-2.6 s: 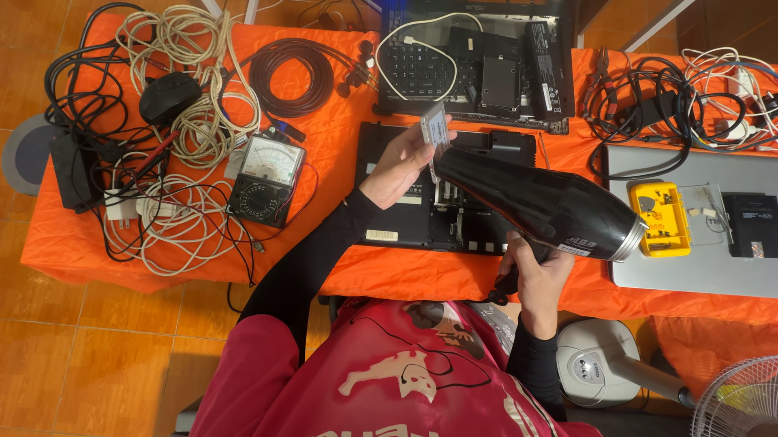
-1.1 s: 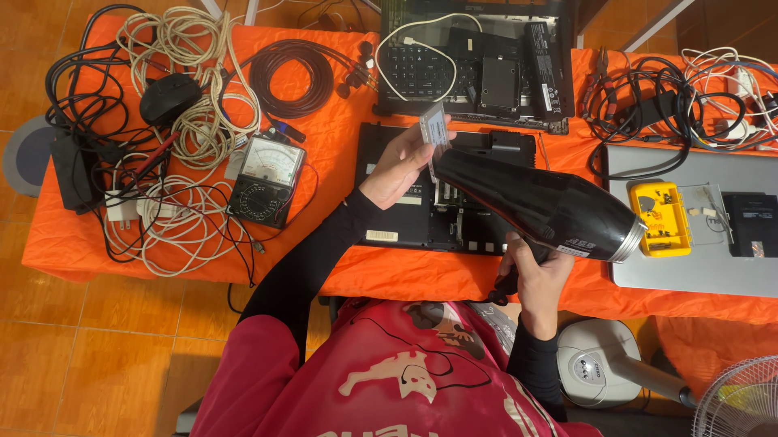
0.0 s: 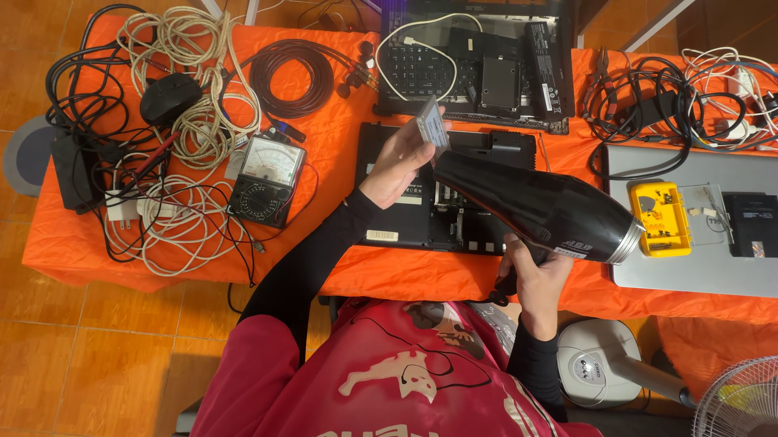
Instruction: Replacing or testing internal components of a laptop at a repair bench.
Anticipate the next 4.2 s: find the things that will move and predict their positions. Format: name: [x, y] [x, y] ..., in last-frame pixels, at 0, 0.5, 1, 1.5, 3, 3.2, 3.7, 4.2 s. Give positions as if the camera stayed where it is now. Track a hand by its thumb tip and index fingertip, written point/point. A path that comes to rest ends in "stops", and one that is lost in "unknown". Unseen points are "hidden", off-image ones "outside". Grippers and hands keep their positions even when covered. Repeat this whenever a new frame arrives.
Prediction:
black hair dryer: [548, 210] [559, 210] [568, 208] [574, 208] stops
silver 2.5-inch SSD: [432, 127] [445, 149] [451, 158] [446, 174] [442, 156] stops
left hand: [429, 148]/[438, 111] [437, 161]/[456, 130] [447, 169]/[465, 136] [448, 175]/[468, 138] [424, 135]/[460, 141] [425, 135]/[460, 141] [425, 135]/[460, 142] [428, 139]/[459, 133]
right hand: [511, 238]/[511, 238] [520, 236]/[520, 226] [528, 234]/[527, 231] [534, 233]/[534, 226] stops

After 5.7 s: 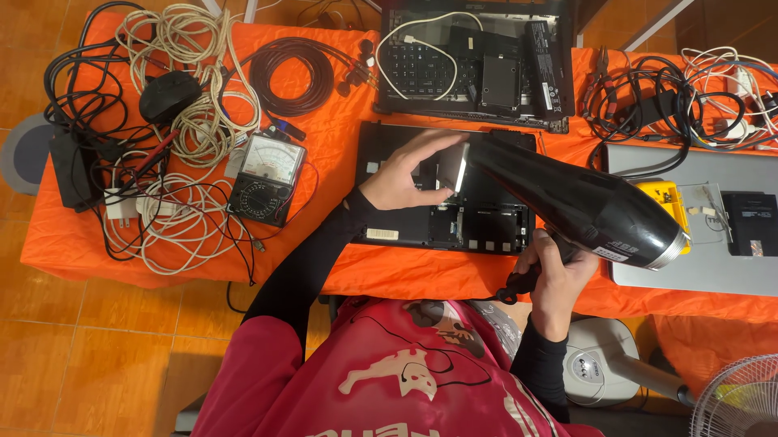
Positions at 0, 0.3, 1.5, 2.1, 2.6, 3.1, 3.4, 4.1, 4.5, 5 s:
black hair dryer: [580, 209] [576, 209] [563, 208] [564, 207] [565, 206] [566, 206] [563, 208] [575, 206] stops
silver 2.5-inch SSD: [453, 168] [448, 158] [428, 124] [431, 127] [429, 127] [427, 129] [425, 126] [436, 139] [440, 149] [443, 164]
left hand: [448, 193]/[462, 137] [446, 186]/[453, 123] [433, 153]/[419, 93] [417, 140]/[429, 94] [409, 136]/[432, 96] [402, 134]/[439, 104] [400, 129]/[435, 99] [412, 137]/[446, 121] [422, 149]/[453, 128] [430, 162]/[461, 136]
right hand: [541, 234]/[542, 223] [539, 234]/[537, 229] [526, 234]/[526, 228] [528, 234]/[527, 231] [527, 232]/[525, 229] [528, 233]/[527, 230] [527, 234]/[525, 228] [537, 231]/[537, 223] stops

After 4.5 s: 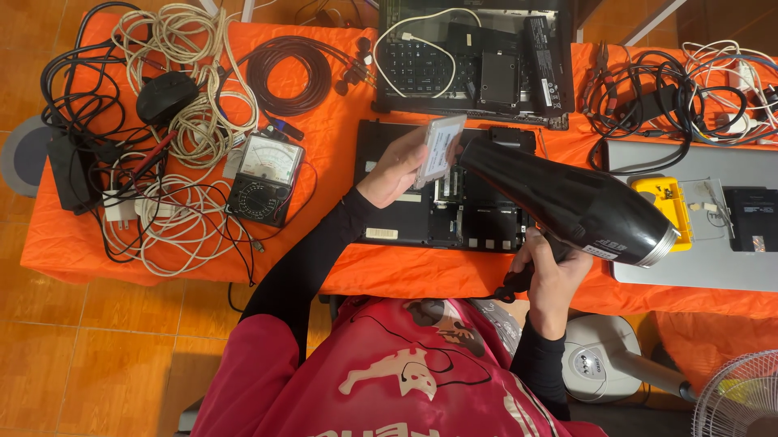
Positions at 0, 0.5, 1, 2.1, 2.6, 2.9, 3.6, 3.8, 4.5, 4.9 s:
black hair dryer: [574, 206] [575, 208] [579, 207] [563, 201] [570, 206] [575, 210] [555, 214] [555, 214] [560, 212] [566, 209]
silver 2.5-inch SSD: [439, 148] [442, 163] [438, 163] [426, 141] [428, 137] [434, 151] [404, 132] [409, 139] [423, 132] [425, 152]
left hand: [421, 148]/[452, 127] [429, 162]/[460, 135] [426, 157]/[455, 158] [417, 134]/[433, 133] [441, 170]/[435, 103] [440, 189]/[445, 114] [397, 141]/[412, 94] [390, 139]/[429, 107] [393, 122]/[438, 119] [404, 130]/[438, 114]
right hand: [534, 232]/[533, 223] [535, 234]/[536, 226] [539, 233]/[539, 222] [528, 229]/[527, 227] [532, 233]/[530, 226] [535, 235]/[535, 225] [519, 240]/[520, 237] [520, 239]/[522, 233] [525, 235]/[524, 237] [529, 234]/[527, 234]

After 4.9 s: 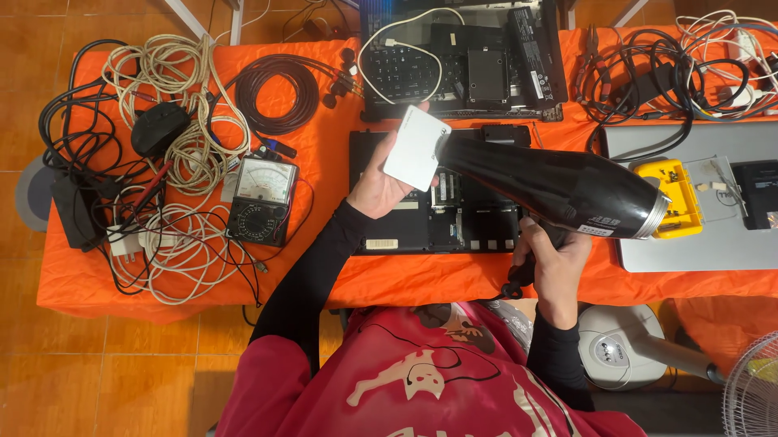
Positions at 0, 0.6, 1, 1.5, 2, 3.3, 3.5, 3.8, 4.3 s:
black hair dryer: [564, 194] [569, 188] [560, 191] [559, 193] [548, 192] [557, 187] [552, 188] [543, 178] [460, 119]
silver 2.5-inch SSD: [416, 148] [418, 156] [406, 136] [408, 133] [408, 128] [414, 122] [410, 121] [390, 113] [272, 128]
left hand: [392, 129]/[426, 108] [401, 136]/[433, 111] [407, 140]/[392, 98] [410, 142]/[398, 107] [400, 130]/[409, 107] [395, 131]/[407, 96] [407, 137]/[403, 97] [397, 139]/[389, 98] [279, 148]/[244, 124]
right hand: [528, 222]/[526, 222] [533, 218]/[531, 220] [524, 223]/[524, 218] [520, 223]/[521, 217] [513, 221]/[515, 215] [522, 217]/[522, 216] [517, 219]/[517, 220] [509, 212]/[512, 210] [449, 161]/[451, 162]

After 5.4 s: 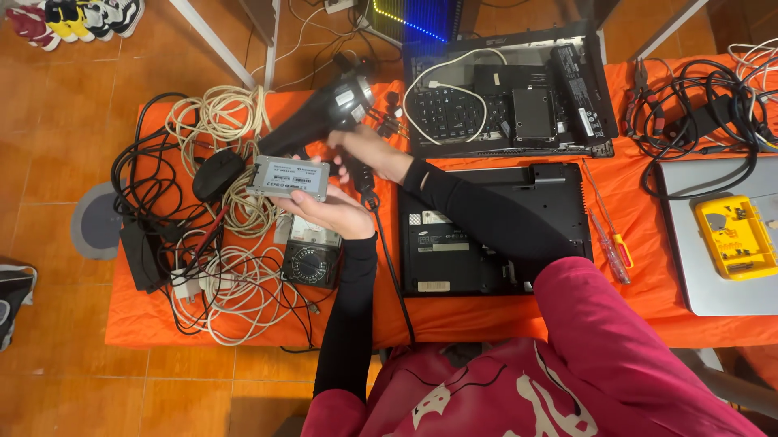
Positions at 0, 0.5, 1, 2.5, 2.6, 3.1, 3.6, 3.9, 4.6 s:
silver 2.5-inch SSD: [291, 178] [329, 158] [498, 149] [523, 126] [521, 125] [523, 126] [527, 132] [520, 146] [494, 164]
left hand: [291, 187]/[257, 171] [324, 181]/[313, 147] [460, 203]/[462, 174] [470, 284]/[504, 266] [468, 279]/[499, 262] [727, 295]/[740, 265] [600, 233]/[587, 210] [469, 179]/[464, 173] [474, 183]/[472, 153]
right hand: [329, 138]/[332, 148] [374, 152]/[369, 173] [512, 155]/[496, 157] [536, 132]/[523, 140] [535, 132]/[523, 140] [535, 134]/[523, 142] [543, 155]/[534, 149] [535, 156]/[525, 158] [504, 181]/[498, 179]

